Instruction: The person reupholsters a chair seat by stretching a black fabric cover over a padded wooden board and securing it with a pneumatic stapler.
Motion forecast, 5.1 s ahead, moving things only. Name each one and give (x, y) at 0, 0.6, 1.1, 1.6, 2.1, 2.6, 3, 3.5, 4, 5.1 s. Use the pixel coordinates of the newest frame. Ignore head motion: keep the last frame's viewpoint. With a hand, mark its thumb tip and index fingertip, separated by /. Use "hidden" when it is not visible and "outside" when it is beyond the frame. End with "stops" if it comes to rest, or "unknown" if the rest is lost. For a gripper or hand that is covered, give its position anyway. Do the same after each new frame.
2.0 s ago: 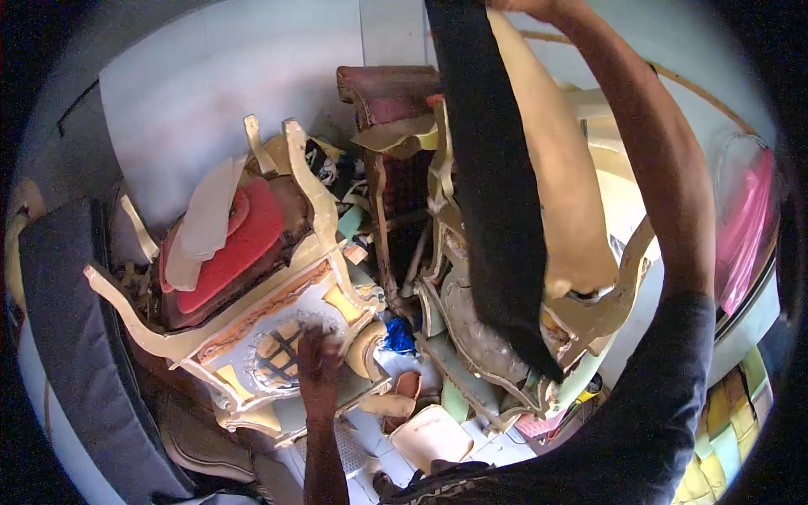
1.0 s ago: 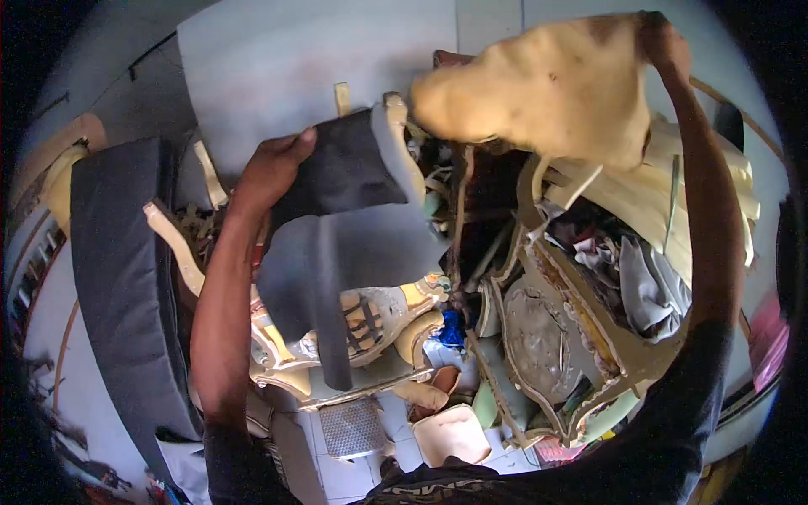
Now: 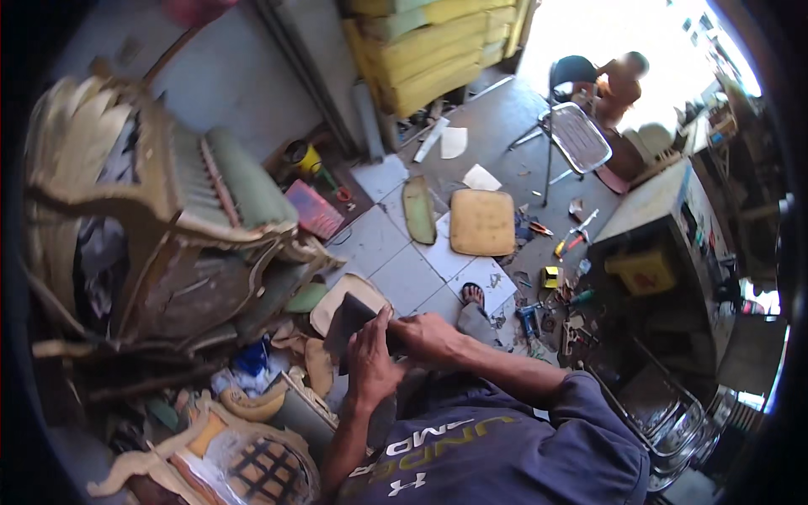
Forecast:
black fabric cover with grey backing: (360, 335) (496, 201) (494, 203) (482, 220) (486, 223) (465, 257) (448, 263) (461, 265) (432, 211) (423, 210)
padded wooden seat board: (482, 222) (482, 222) hidden hidden hidden (476, 223) (469, 234) (465, 224) (472, 217) (461, 226)
long black fabric strip: hidden hidden hidden hidden hidden (515, 235) (497, 252) (485, 255) (481, 258) (544, 246)
left hand: (405, 349)/(388, 314) (435, 190)/(441, 187) (441, 239)/(445, 232) (447, 228)/(439, 226) (453, 205)/(451, 210) (443, 204)/(445, 201) (433, 210)/(433, 213) (439, 192)/(437, 190) (472, 222)/(474, 214) (417, 226)/(413, 227)
right hand: (406, 345)/(394, 332) (543, 201)/(538, 200) (526, 248)/(522, 240) (519, 251)/(520, 246) (518, 232)/(519, 231) (518, 244)/(517, 236) (505, 262)/(509, 252) (498, 236)/(499, 234) (506, 255)/(506, 245) (498, 236)/(497, 235)

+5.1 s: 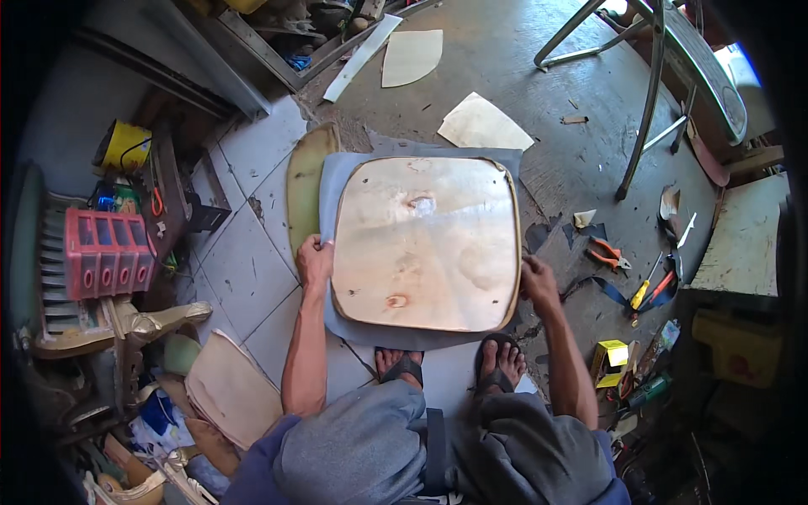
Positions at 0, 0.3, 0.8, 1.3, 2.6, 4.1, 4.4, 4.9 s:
black fabric cover with grey backing: (331, 208) (321, 204) (315, 197) (312, 198) (461, 221) (404, 137) (401, 138) (397, 138)
padded wooden seat board: (425, 244) (417, 240) (402, 237) (396, 234) (355, 199) (384, 225) stops
left hand: (331, 240)/(327, 241) (410, 250)/(410, 231) (477, 272)/(492, 257) (467, 280)/(467, 272) (329, 228)/(318, 215) (450, 279)/(447, 277) (453, 273)/(442, 269) (448, 271)/(441, 259)
right hand: (518, 263)/(516, 257) (505, 270)/(512, 263) (485, 271)/(488, 266) (487, 258)/(489, 255) (372, 215)/(359, 217) (459, 246)/(459, 246) (457, 249)/(457, 250) (454, 249)/(463, 254)

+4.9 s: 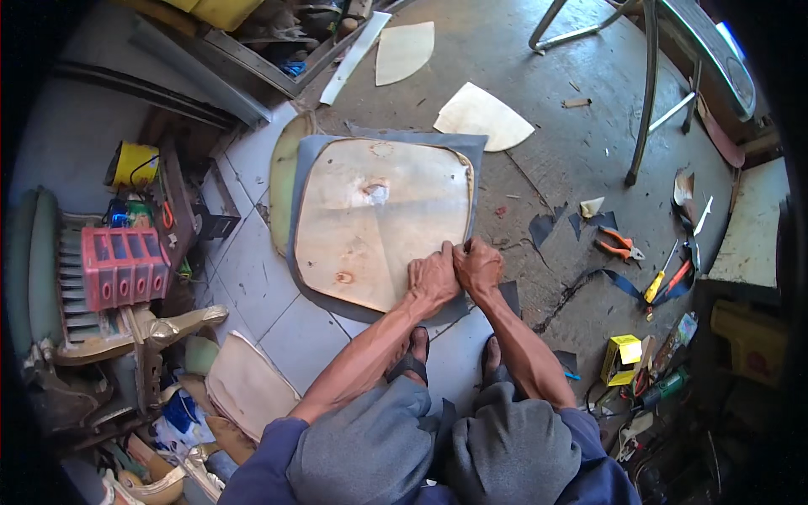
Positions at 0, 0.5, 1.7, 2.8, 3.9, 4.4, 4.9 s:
black fabric cover with grey backing: (391, 136) (379, 138) (452, 195) (481, 213) (496, 211) (500, 207) (498, 174)
padded wooden seat board: (383, 223) (375, 227) (355, 234) (372, 247) (400, 240) (401, 235) (417, 236)
left hand: (452, 268)/(444, 255) (451, 260)/(446, 261) (427, 260)/(420, 261) (370, 246)/(362, 246) (398, 258)/(391, 234) (469, 283)/(482, 254) (455, 264)/(480, 254)
right hand: (457, 245)/(467, 249) (461, 244)/(470, 235) (445, 243)/(453, 239) (448, 263)/(463, 255) (492, 257)/(502, 250) (471, 267)/(475, 260) (458, 279)/(460, 258)

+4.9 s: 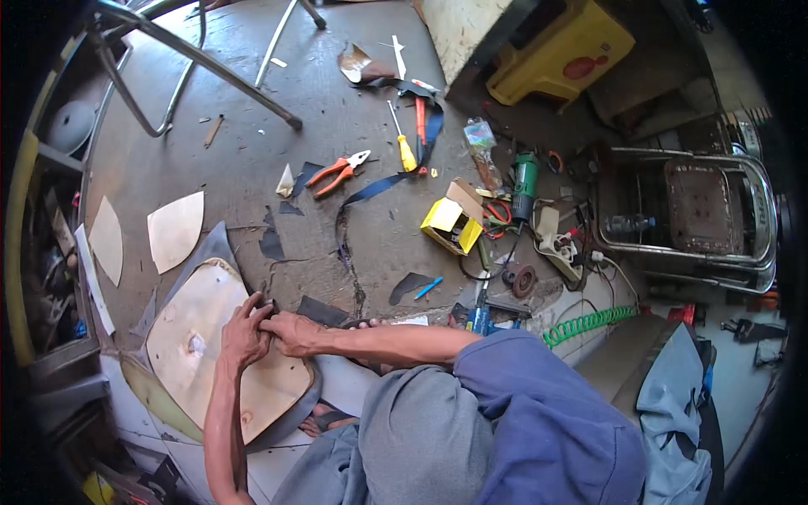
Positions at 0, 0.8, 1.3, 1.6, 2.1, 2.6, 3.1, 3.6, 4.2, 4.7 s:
black fabric cover with grey backing: (217, 250) (253, 289) (252, 276) (251, 277) (258, 290) (275, 287) (271, 279) (106, 310) (132, 323) (120, 331)
padded wooden seat board: (225, 351) (223, 356) (227, 354) (229, 354) (228, 354) (238, 351) (239, 348) (152, 393) (168, 374) (163, 374)
blue pneumatic stapler: (480, 318) (476, 318) (272, 279) (264, 291) (284, 290) (348, 250) (357, 259) (354, 302) stops
left hand: (266, 334)/(270, 309) (269, 314)/(265, 317) (273, 308)/(272, 312) (275, 308)/(273, 311) (281, 317)/(276, 321) (188, 406)/(190, 408) (189, 397)/(190, 400) (114, 377)/(105, 377) (122, 379)/(109, 366) (127, 385)/(121, 358)
right hand: (279, 340)/(264, 326) (489, 325)/(487, 300) (293, 284)/(298, 270) (283, 293)/(290, 277) (300, 295)/(305, 281) (362, 260)/(349, 233) (370, 267)/(356, 242) (134, 350)/(65, 328) (159, 312)/(158, 280) (132, 309)/(138, 277)

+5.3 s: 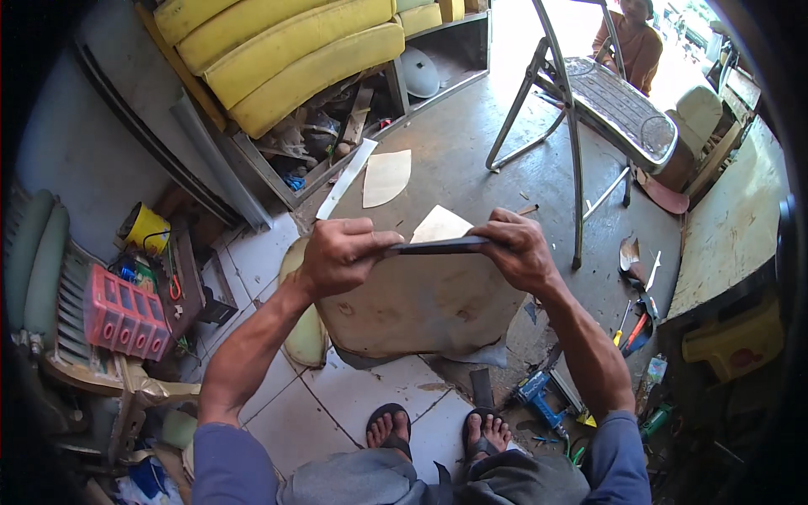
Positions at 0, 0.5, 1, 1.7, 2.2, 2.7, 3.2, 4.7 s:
black fabric cover with grey backing: (429, 246) (433, 274) (475, 287) (472, 270) (480, 268) (397, 224) (450, 247) (443, 331)
padded wooden seat board: (419, 303) (429, 319) (428, 323) (429, 316) (416, 317) (400, 303) (448, 331) (436, 375)
blue pneumatic stapler: (540, 398) (540, 398) (540, 398) (539, 378) (469, 334) (539, 399) (543, 428) (543, 428)
left hand: (385, 252)/(398, 239) (378, 290)/(396, 278) (426, 299)/(434, 278) (433, 282)/(434, 265) (423, 283)/(431, 251) (329, 282)/(339, 256) (354, 342)/(359, 325) (422, 354)/(417, 339)
right hand: (474, 247)/(470, 234) (481, 299)/(447, 283) (506, 337)/(497, 318) (528, 397)/(544, 375) (460, 364)/(474, 320) (539, 419)/(551, 393) (553, 268)/(566, 227) (475, 347)/(471, 339)

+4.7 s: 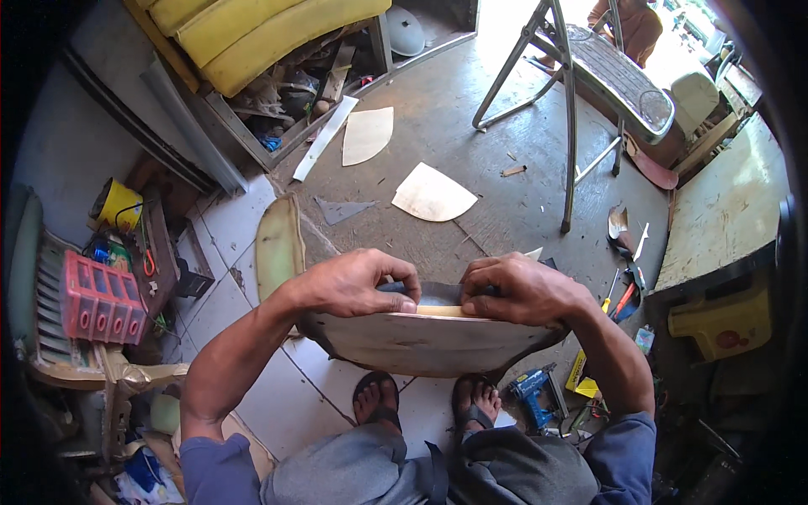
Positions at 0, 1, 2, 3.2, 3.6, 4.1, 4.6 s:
black fabric cover with grey backing: (436, 293) (436, 244) (428, 240) (445, 257) (460, 261) (464, 250) (457, 257)
padded wooden seat board: (429, 341) (425, 319) (421, 306) (419, 315) (427, 315) (431, 313) (417, 317)
blue pneumatic stapler: (534, 395) (534, 395) (534, 395) (534, 395) (531, 390) (494, 343) (472, 334)
left hand: (414, 318)/(407, 302) (399, 260)/(414, 246) (386, 250)/(381, 242) (433, 269)/(429, 261) (432, 275)/(429, 261) (430, 269)/(426, 254) (418, 273)/(428, 241)
right hand: (472, 310)/(464, 301) (470, 260)/(465, 243) (474, 248)/(467, 233) (470, 295)/(451, 271) (524, 416)/(539, 392) (491, 379)/(491, 350) (474, 366)/(481, 328)

